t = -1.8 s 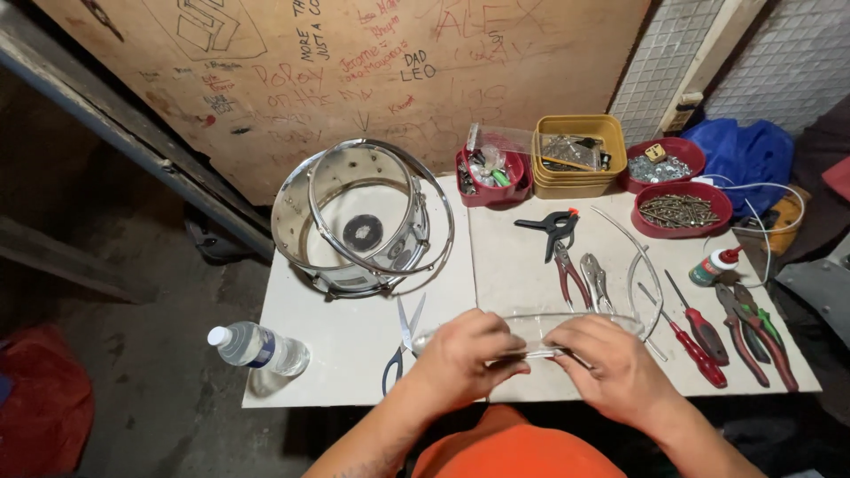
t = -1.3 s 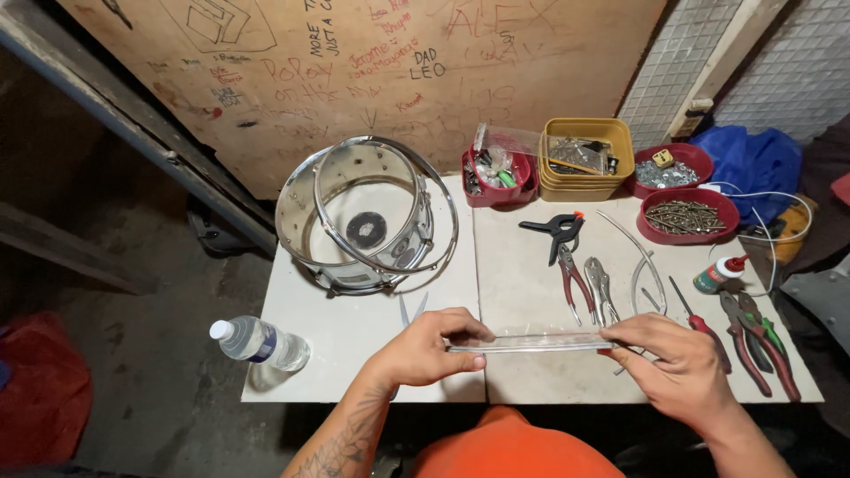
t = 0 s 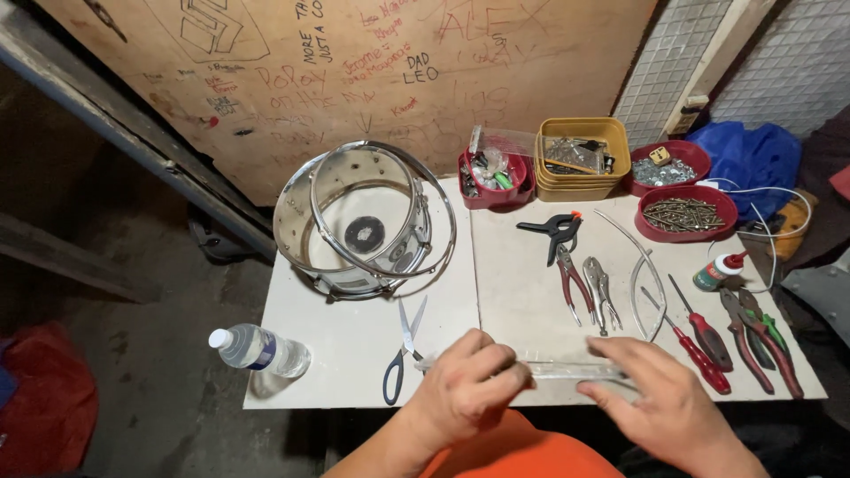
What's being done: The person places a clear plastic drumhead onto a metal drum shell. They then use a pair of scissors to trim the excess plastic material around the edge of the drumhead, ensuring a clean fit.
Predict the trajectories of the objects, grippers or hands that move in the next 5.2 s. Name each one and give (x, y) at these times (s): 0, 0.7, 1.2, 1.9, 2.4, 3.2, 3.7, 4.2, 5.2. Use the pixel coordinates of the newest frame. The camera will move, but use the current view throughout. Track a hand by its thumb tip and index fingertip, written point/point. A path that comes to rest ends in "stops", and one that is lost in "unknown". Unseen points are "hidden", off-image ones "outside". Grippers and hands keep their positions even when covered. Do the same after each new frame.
clear plastic drumhead with metal rim: (538, 369) (557, 395) (553, 373) (580, 387) (541, 353) (558, 346) (565, 358) (579, 349) (570, 351)
left hand: (531, 376)/(525, 372) (504, 445)/(511, 424) (508, 381)/(502, 376) (509, 424)/(516, 406) (551, 433)/(545, 408) (525, 382)/(529, 368) (523, 402)/(519, 387) (526, 372)/(539, 361) (526, 371)/(526, 365)
right hand: (583, 395)/(588, 345) (601, 444)/(598, 413) (609, 392)/(615, 379) (573, 428)/(570, 411) (548, 423)/(543, 404) (588, 390)/(582, 381) (572, 407)/(569, 400) (615, 388)/(608, 377) (614, 395)/(613, 376)

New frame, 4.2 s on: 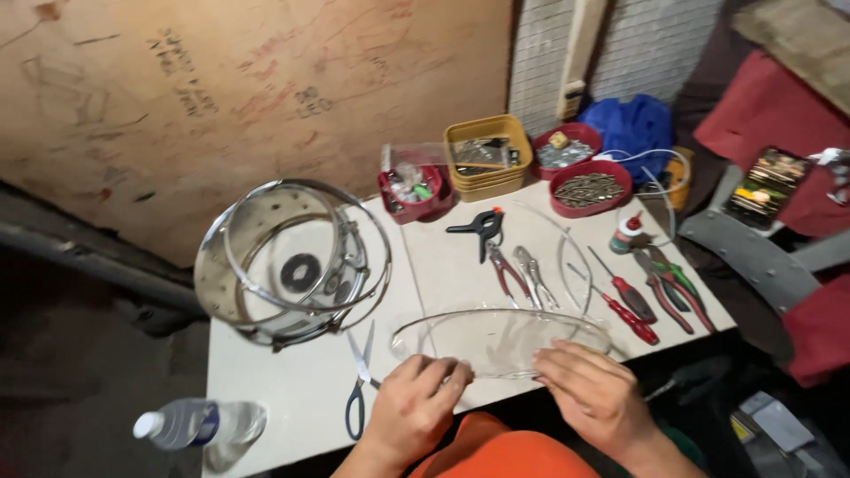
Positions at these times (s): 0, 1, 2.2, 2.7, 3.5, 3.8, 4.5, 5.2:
clear plastic drumhead with metal rim: (502, 344) (496, 347) (491, 345) (488, 340) (488, 350) (488, 348) (488, 347) (478, 341)
left hand: (454, 381)/(466, 366) (456, 379)/(455, 373) (450, 384)/(456, 376) (417, 388)/(428, 382) (463, 407)/(453, 392) (432, 406)/(432, 396) (442, 421)/(445, 403) (440, 399)/(457, 389)
right hand: (544, 371)/(535, 364) (546, 378)/(540, 361) (538, 381)/(532, 367) (560, 371)/(552, 365) (540, 391)/(517, 381) (547, 392)/(533, 376) (535, 397)/(523, 384) (505, 408)/(497, 380)

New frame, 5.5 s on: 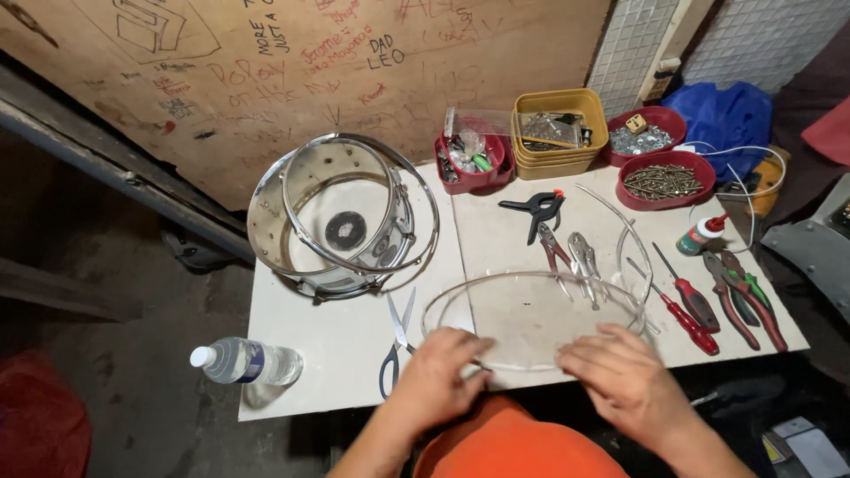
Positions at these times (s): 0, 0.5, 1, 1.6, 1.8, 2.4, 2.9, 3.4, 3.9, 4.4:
clear plastic drumhead with metal rim: (534, 321) (518, 323) (538, 331) (530, 325) (529, 324) (546, 331) (539, 327) (550, 334) (541, 330) (535, 333)
left hand: (488, 374)/(492, 344) (474, 367)/(473, 350) (508, 386)/(507, 360) (474, 375)/(489, 362) (467, 367)/(489, 354) (497, 385)/(500, 361) (487, 353)/(491, 342) (488, 377)/(492, 350) (488, 366)/(488, 353) (487, 373)/(483, 353)
right hand: (578, 383)/(557, 359) (590, 367)/(580, 358) (557, 391)/(551, 377) (592, 368)/(579, 359) (596, 362)/(580, 352) (594, 380)/(586, 367) (594, 359)/(596, 346) (583, 379)/(581, 363) (590, 370)/(589, 351) (584, 387)/(584, 360)

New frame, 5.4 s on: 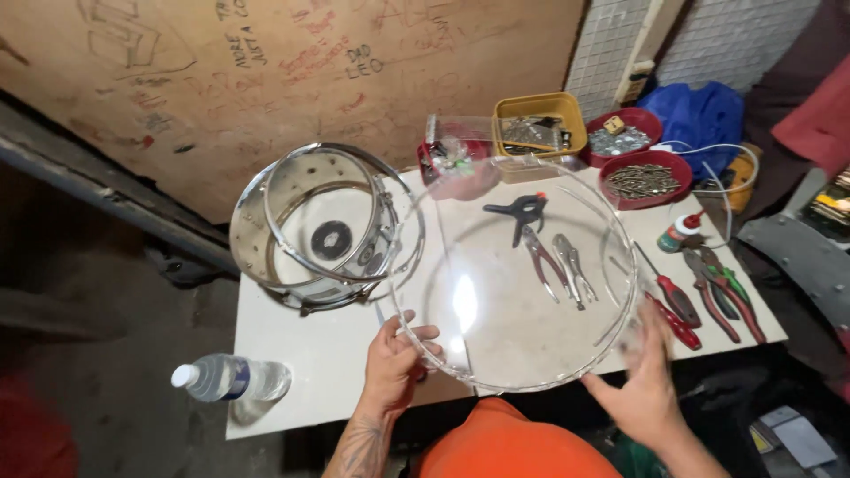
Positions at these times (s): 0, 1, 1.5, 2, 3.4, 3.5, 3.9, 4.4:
clear plastic drumhead with metal rim: (513, 274) (526, 252) (525, 250) (526, 249) (516, 254) (515, 254) (513, 257) (511, 262)
left hand: (427, 343)/(413, 316) (400, 349)/(392, 304) (394, 350)/(386, 299) (391, 350)/(382, 297) (376, 374)/(367, 301) stops
right hand: (586, 377)/(645, 301) (701, 328)/(680, 293) (709, 322)/(685, 290) (715, 323)/(690, 286) (724, 329)/(696, 292) (726, 329)/(697, 292) (723, 330)/(693, 294) (718, 328)/(689, 292)

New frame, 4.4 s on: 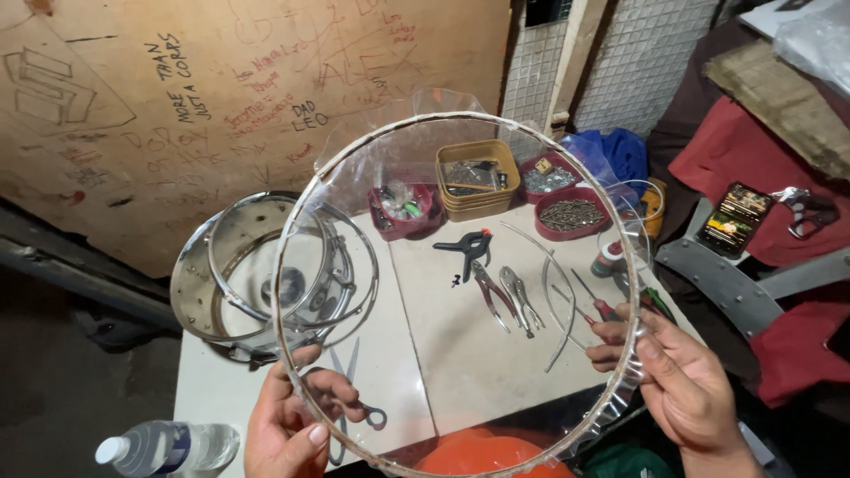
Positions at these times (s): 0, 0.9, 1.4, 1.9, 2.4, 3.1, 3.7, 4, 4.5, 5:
clear plastic drumhead with metal rim: (456, 296) (491, 288) (490, 300) (492, 302) (494, 302) (461, 306) (462, 355) (452, 336) stops
left hand: (321, 426)/(315, 352) (345, 368)/(328, 341) (343, 357)/(325, 348) (324, 362)/(320, 339) (308, 369)/(323, 343) (352, 352)/(336, 325) (392, 380)/(373, 361) (362, 379)/(353, 365) (331, 398)/(328, 400) (322, 382)/(320, 404)
right hand: (643, 343)/(617, 312) (628, 342)/(619, 311) (629, 345)/(622, 308) (629, 343)/(622, 306) (632, 343)/(624, 309) (564, 331)/(559, 302) (532, 368)/(542, 344) (537, 385)/(549, 360) (532, 412)/(546, 384) (532, 414)/(547, 384)

